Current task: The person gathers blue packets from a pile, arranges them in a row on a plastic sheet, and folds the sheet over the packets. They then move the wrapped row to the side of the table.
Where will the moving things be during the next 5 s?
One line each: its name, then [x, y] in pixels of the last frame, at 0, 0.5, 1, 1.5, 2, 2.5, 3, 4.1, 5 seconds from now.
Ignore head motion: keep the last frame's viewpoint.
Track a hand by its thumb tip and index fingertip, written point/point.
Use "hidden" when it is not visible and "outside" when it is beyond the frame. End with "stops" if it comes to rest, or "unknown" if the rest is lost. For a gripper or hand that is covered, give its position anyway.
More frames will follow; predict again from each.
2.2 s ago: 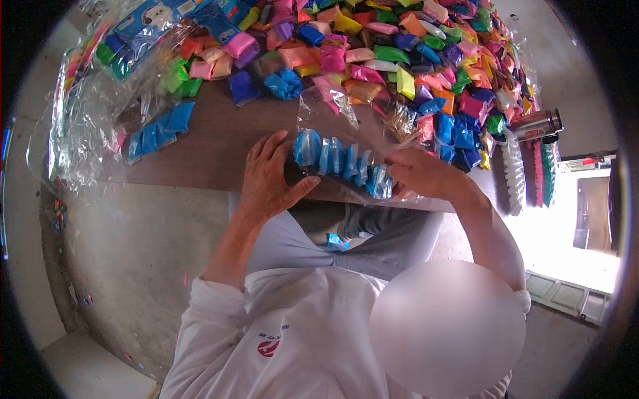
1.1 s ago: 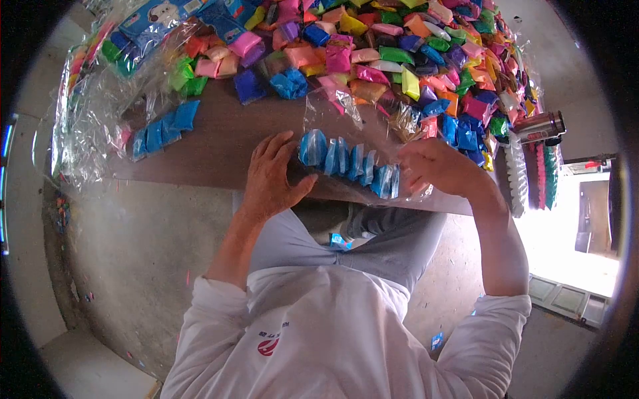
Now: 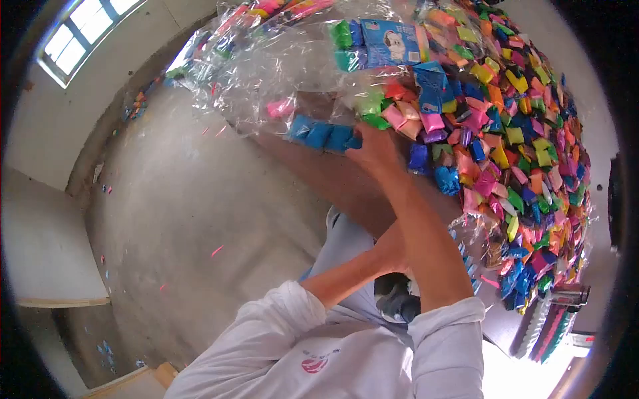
clear plastic bag with row of blue packets: [467, 254] [466, 254] [456, 261] stops
pair of blue packets: [345, 139] [339, 143] [347, 180] [375, 194] [412, 213] [491, 291] [483, 292] stops
left hand: [434, 257]/[439, 232] [433, 257]/[435, 233] [421, 254]/[432, 225] stops
right hand: [350, 152]/[358, 130] [338, 153]/[335, 128] [352, 196]/[360, 174] [352, 196]/[350, 179] [419, 230]/[417, 208] [500, 290]/[501, 272] [491, 288]/[489, 276] [489, 294]/[486, 280] [513, 274]/[504, 266]

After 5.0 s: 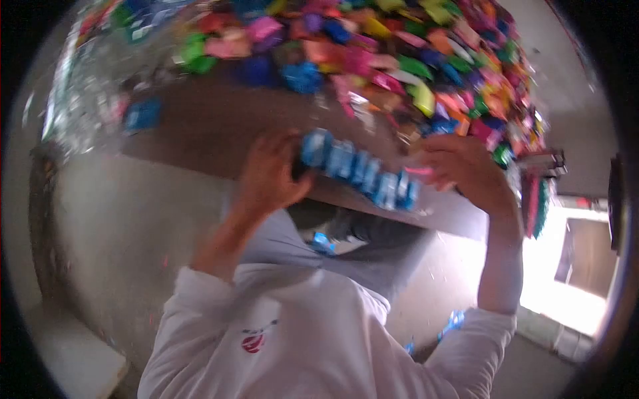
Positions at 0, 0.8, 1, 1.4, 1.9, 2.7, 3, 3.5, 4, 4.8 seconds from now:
clear plastic bag with row of blue packets: [359, 168] [365, 158] [373, 145] [347, 164] [358, 166] [363, 168] [364, 170] [365, 169] [366, 170] [368, 174]
pair of blue packets: [143, 115] [133, 120] [133, 121] [126, 127] [159, 142] [463, 191] [446, 191] [435, 182] [430, 192] [428, 195]
left hand: [307, 171]/[303, 138] [303, 164]/[306, 143] [317, 171]/[316, 153] [309, 172]/[302, 145] [309, 176]/[300, 146] [309, 169]/[303, 141] stops
right hand: [437, 158]/[422, 149] [142, 126]/[140, 104] [141, 127]/[138, 107] [128, 133]/[123, 115] [163, 150]/[162, 125] [462, 195]/[473, 167] [444, 194]/[454, 178] [432, 183]/[446, 171] [430, 189]/[437, 182] [431, 188]/[442, 179]

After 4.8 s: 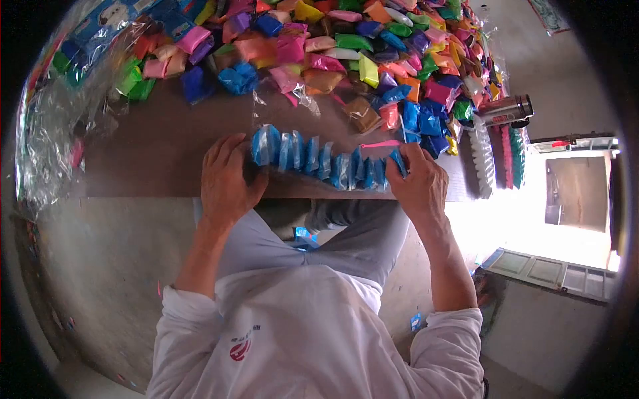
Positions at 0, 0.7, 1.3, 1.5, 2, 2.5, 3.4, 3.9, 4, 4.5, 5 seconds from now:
clear plastic bag with row of blue packets: [321, 160] [322, 162] [327, 164] [329, 164] [334, 165] [331, 162] [323, 136] [320, 137] [321, 137] [319, 137] [316, 141]
pair of blue packets: [364, 171] [364, 171] [364, 171] [364, 171] [373, 174] [371, 169] [358, 140] stops
pair of blue packets: [389, 168] [386, 179] [386, 179] [386, 179] [387, 177] [382, 175] [378, 145] stops
left hand: [264, 167]/[248, 141] [258, 168]/[249, 142] [265, 165]/[249, 140] [265, 165]/[249, 139] [261, 174]/[242, 137] [277, 139]/[270, 123] [258, 118]/[253, 107] [250, 114]/[248, 101] [249, 114]/[246, 101] [250, 123]/[247, 115] [233, 118]/[235, 113]
right hand: [392, 160]/[402, 148] [407, 163]/[406, 177] [407, 160]/[409, 160] [404, 166]/[397, 166] [420, 182]/[410, 151] [374, 178]/[391, 168] [399, 150]/[388, 128] [391, 157]/[394, 130] [393, 155]/[394, 129] [396, 144]/[394, 141] [398, 138]/[397, 140]

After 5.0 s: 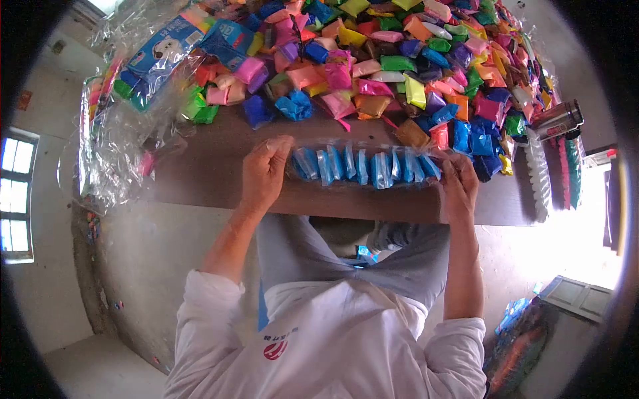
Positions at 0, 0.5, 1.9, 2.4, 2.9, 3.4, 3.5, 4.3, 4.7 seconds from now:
left hand: [288, 145]/[289, 140] [292, 149]/[293, 145] [291, 158]/[294, 151] [294, 170]/[290, 157] [311, 182]/[301, 164] [307, 180]/[300, 167] [303, 177]/[299, 167] [307, 180]/[303, 167] [298, 176]/[302, 167]
right hand: [446, 160]/[446, 162] [448, 161]/[447, 157] [441, 159]/[438, 153] [440, 160]/[436, 151] [432, 172]/[432, 148] [419, 189]/[420, 156] [419, 189]/[422, 157] [422, 188]/[430, 158] [430, 186]/[435, 163]

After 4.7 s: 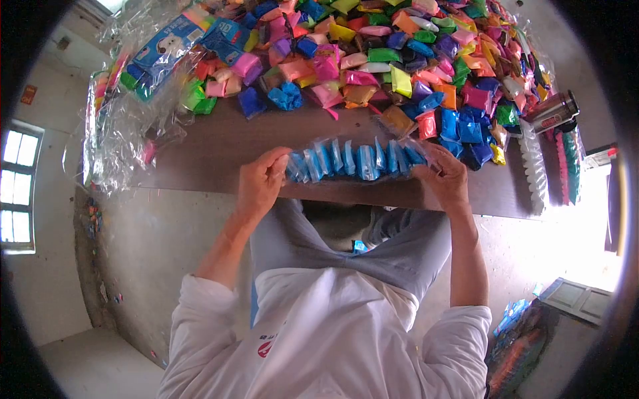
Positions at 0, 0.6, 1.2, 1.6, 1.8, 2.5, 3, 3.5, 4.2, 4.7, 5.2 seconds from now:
left hand: [285, 158]/[290, 151] [283, 160]/[288, 153] [283, 170]/[284, 158] [259, 162]/[285, 159] [255, 156]/[286, 158] [268, 157]/[282, 176] [272, 163]/[276, 177] [264, 153]/[290, 174] [273, 140]/[289, 157] [273, 177]/[277, 195] [284, 192]/[289, 201]
right hand: [415, 170]/[420, 149] [421, 166]/[429, 167] [419, 168]/[427, 167] [424, 165]/[425, 164] [443, 156]/[429, 159] [431, 152]/[428, 146] [471, 133]/[440, 159] [451, 112]/[428, 155] [438, 140]/[436, 151] [444, 155]/[440, 159] [439, 161]/[444, 169]

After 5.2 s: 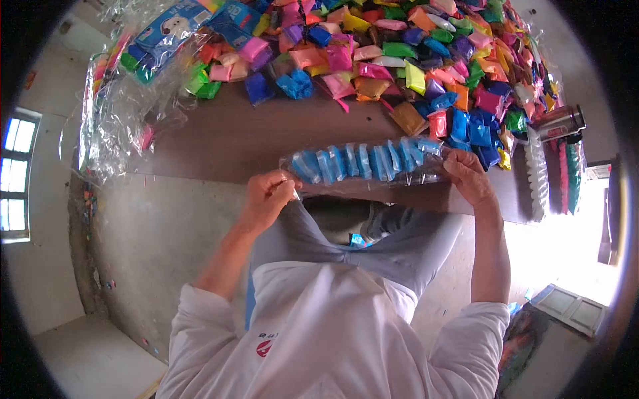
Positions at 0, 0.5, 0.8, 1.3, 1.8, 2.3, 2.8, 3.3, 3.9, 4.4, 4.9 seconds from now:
clear plastic bag with row of blue packets: [363, 164] [364, 164] [363, 163] [361, 160] [363, 160] [366, 160] [373, 162] [371, 162] [367, 161] [369, 163] [377, 166]
left hand: [290, 184]/[294, 194] [297, 184]/[291, 190] [291, 179]/[287, 181] [293, 170]/[289, 173] [296, 163]/[292, 166] [296, 161]/[289, 167] [295, 162]/[290, 167] [265, 138]/[278, 147] [283, 143]/[288, 137] [358, 180]/[363, 139] [365, 131]/[363, 123]
right hand: [448, 162]/[452, 170] [440, 167]/[446, 172] [441, 168]/[441, 158] [435, 171]/[439, 171] [434, 175]/[437, 173] [438, 179]/[441, 174] [457, 185]/[448, 176] [448, 173]/[450, 150] [441, 172]/[441, 153] [441, 174]/[439, 164] [440, 192]/[441, 184]

